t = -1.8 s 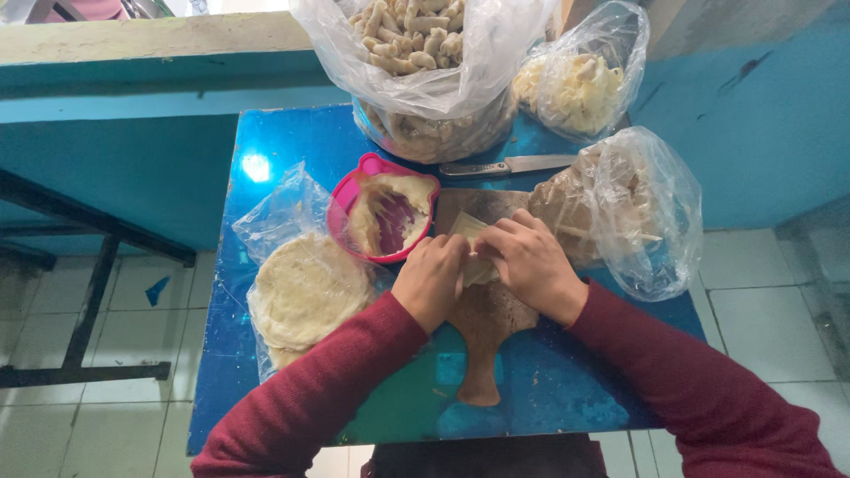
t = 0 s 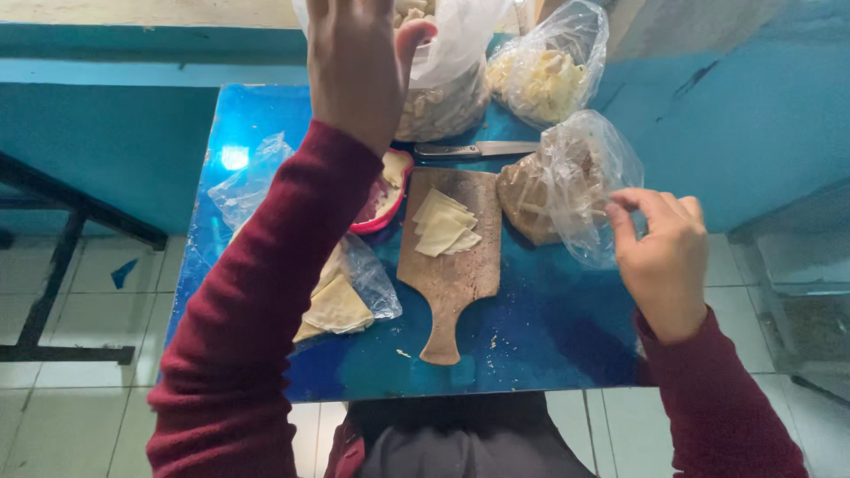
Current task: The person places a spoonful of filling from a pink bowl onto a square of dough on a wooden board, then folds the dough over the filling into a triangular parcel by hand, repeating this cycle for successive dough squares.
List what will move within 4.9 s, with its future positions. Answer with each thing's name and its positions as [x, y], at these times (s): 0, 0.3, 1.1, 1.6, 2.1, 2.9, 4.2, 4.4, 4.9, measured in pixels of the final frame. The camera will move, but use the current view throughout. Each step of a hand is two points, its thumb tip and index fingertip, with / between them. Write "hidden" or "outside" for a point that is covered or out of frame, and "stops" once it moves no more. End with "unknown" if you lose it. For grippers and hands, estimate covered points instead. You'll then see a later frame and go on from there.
small cream plastic spoon: hidden [581, 204] [568, 199] [587, 203] [596, 201] [486, 222] [594, 183] [564, 184] hidden
right hand: [611, 205]/[615, 195] [597, 211]/[600, 199] [582, 201]/[572, 190] [612, 204]/[610, 193] [625, 206]/[620, 196] [537, 227]/[530, 217] [640, 207]/[643, 192] [554, 215]/[561, 202] [481, 238]/[489, 233]

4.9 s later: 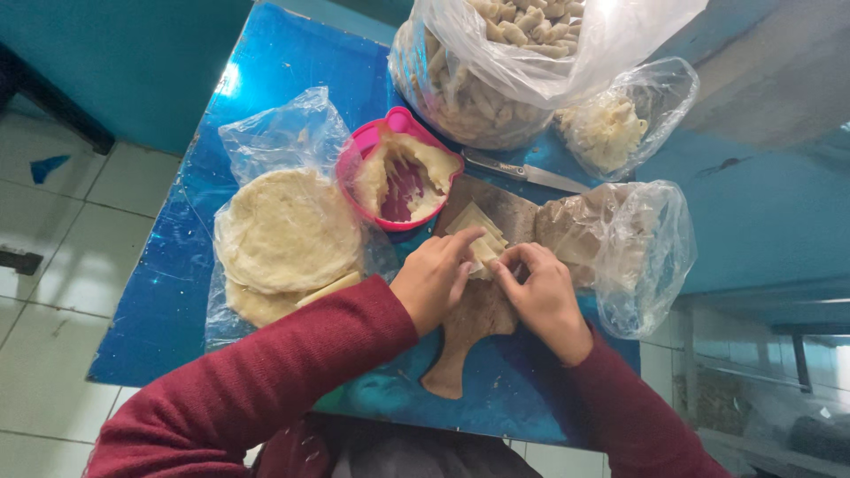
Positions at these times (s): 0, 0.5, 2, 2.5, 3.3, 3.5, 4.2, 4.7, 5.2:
left hand: [467, 269]/[480, 230] [462, 276]/[485, 247] [462, 253]/[465, 241] [456, 265]/[463, 252] [458, 259]/[467, 243] [453, 266]/[459, 250] [456, 258]/[460, 250] [457, 251]/[468, 236] [456, 249]/[468, 230]
right hand: [496, 267]/[505, 263] [503, 258]/[501, 246] [490, 256]/[493, 243] [487, 258]/[480, 249] [494, 257]/[484, 241] [494, 261]/[482, 248] [488, 255]/[487, 246] [489, 248]/[487, 238] [493, 246]/[484, 235]

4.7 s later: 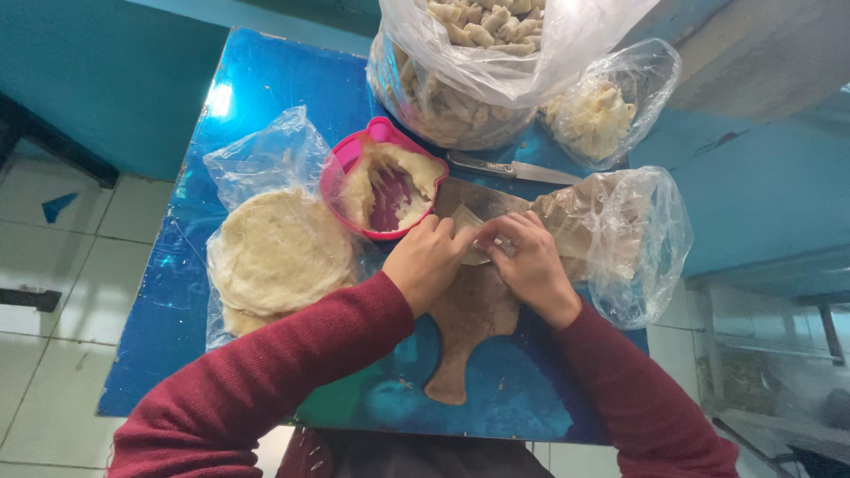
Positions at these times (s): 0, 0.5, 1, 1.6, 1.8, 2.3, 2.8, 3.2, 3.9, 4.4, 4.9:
small cream plastic spoon: hidden hidden hidden hidden hidden hidden [601, 242] [591, 228] [590, 256] [668, 278] [509, 312]
pale dough wrapper: [473, 234] [474, 232] [472, 226] [477, 217] [487, 252] hidden hidden hidden hidden hidden hidden
pale dough wrapper: hidden hidden hidden hidden hidden [473, 240] [473, 240] [469, 236] [492, 242] [472, 286] [469, 284]
small stack of cut dough wrappers: [473, 250] [473, 250] [473, 250] [473, 250] [473, 250] [473, 250] [473, 250] [472, 240] [488, 251] [470, 294] [473, 297]
left hand: [454, 253]/[463, 237] [452, 251]/[463, 231] [444, 249]/[453, 218] [461, 237]/[468, 206] [464, 260]/[487, 242] outside [449, 250]/[457, 211] [437, 249]/[440, 207] [482, 253]/[474, 191] [450, 294]/[455, 244] [446, 317]/[430, 306]
right hand: [485, 247]/[481, 237] [489, 245]/[478, 234] [485, 244]/[470, 224] [496, 222]/[492, 204] [501, 257]/[492, 234] [632, 341]/[645, 318] [618, 265]/[623, 253] [607, 246]/[608, 231] [624, 252]/[614, 251] [735, 299]/[722, 296] [569, 326]/[560, 320]

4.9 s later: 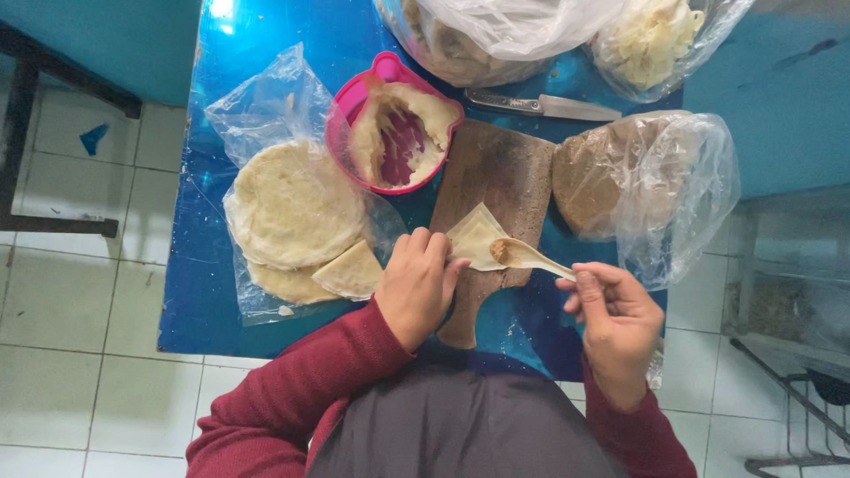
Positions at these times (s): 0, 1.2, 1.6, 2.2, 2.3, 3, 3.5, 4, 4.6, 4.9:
small cream plastic spoon: [527, 256] [505, 261] [545, 254] [627, 214] [627, 214] hidden hidden hidden hidden hidden
left hand: [463, 263]/[447, 252] [465, 258]/[463, 241] [466, 258]/[465, 236] [475, 261]/[480, 235] [476, 262]/[482, 235] [473, 272]/[490, 239] [476, 284]/[481, 259] [479, 280]/[480, 259] [476, 274]/[477, 254] [475, 263]/[473, 250]
right hand: [587, 275]/[578, 268] [553, 293]/[542, 283] [598, 288]/[601, 281] [575, 261]/[586, 259] [524, 270]/[534, 260] [514, 268]/[519, 256] [503, 278]/[502, 257] [499, 273]/[501, 256] [496, 262]/[492, 242] [494, 258]/[490, 248]

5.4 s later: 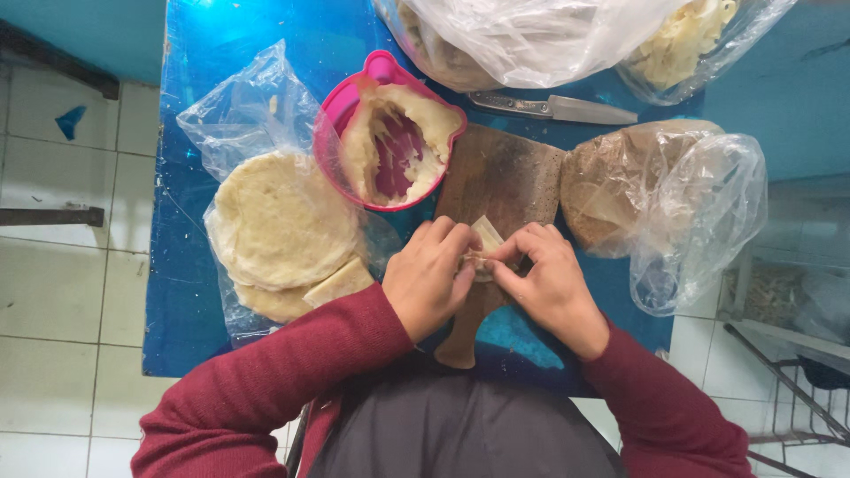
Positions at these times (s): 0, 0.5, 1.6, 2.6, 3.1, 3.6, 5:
pale dough wrapper: [482, 248] [484, 247] [475, 248] [474, 244] [473, 244] [469, 234] hidden
left hand: [472, 268]/[470, 251] [458, 277]/[474, 256] [447, 277]/[466, 261] [460, 260]/[462, 250] [460, 254]/[460, 245] [453, 253]/[463, 222] outside
right hand: [493, 267]/[498, 258] [493, 266]/[486, 253] [486, 266]/[486, 262] [486, 256]/[483, 254] [490, 258]/[480, 245] [491, 258]/[476, 231] [703, 260]/[715, 247]

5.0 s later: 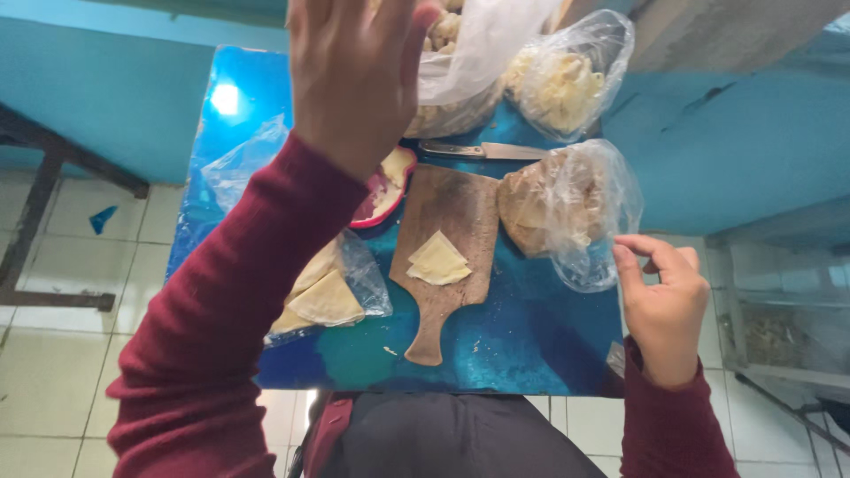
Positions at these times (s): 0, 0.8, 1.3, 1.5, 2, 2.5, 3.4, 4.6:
small cream plastic spoon: hidden [579, 218] [598, 237] [640, 234] [488, 261] [465, 270] [597, 240] hidden
left hand: [421, 26]/outside [424, 280]/[407, 267] [429, 285]/[412, 272] [429, 284]/[418, 273] [432, 279]/[416, 270] [426, 278]/[424, 266] [433, 281]/[435, 253] [440, 281]/[448, 255]
right hand: [615, 249]/[621, 237] [590, 228]/[581, 216] [640, 241]/[634, 236] [696, 248]/[691, 243] [538, 267]/[532, 260] [515, 299]/[494, 282] [626, 258]/[635, 241] [469, 280]/[470, 269]

